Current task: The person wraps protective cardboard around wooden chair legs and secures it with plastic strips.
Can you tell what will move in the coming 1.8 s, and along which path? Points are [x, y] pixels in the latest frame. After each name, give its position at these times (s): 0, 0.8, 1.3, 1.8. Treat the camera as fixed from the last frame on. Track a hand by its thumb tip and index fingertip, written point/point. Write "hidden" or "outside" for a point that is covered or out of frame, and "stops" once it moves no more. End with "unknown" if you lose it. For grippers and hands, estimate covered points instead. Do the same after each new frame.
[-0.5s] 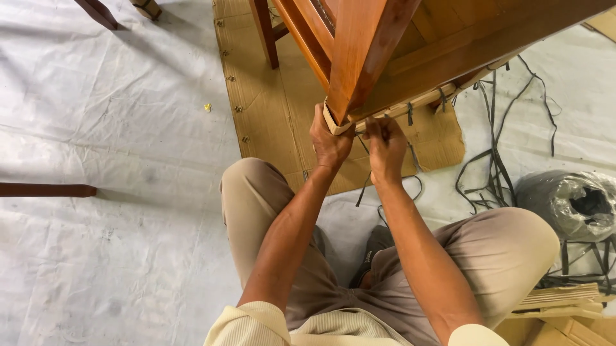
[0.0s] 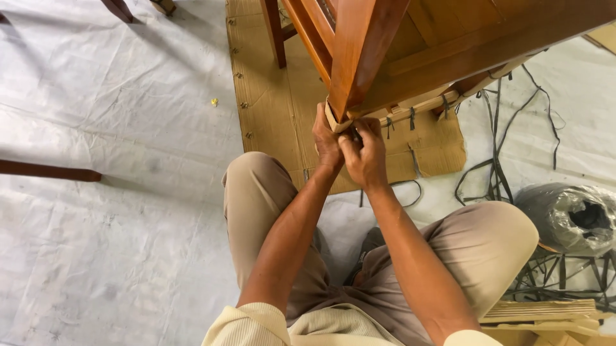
short black plastic strip: [362, 192] [323, 107] [322, 107] [313, 119]
left hand: [351, 116]/[337, 109] [360, 126]/[336, 91] [330, 108]/[333, 95] [320, 115]/[328, 118]
right hand: [343, 133]/[348, 120] [330, 126]/[342, 110] stops

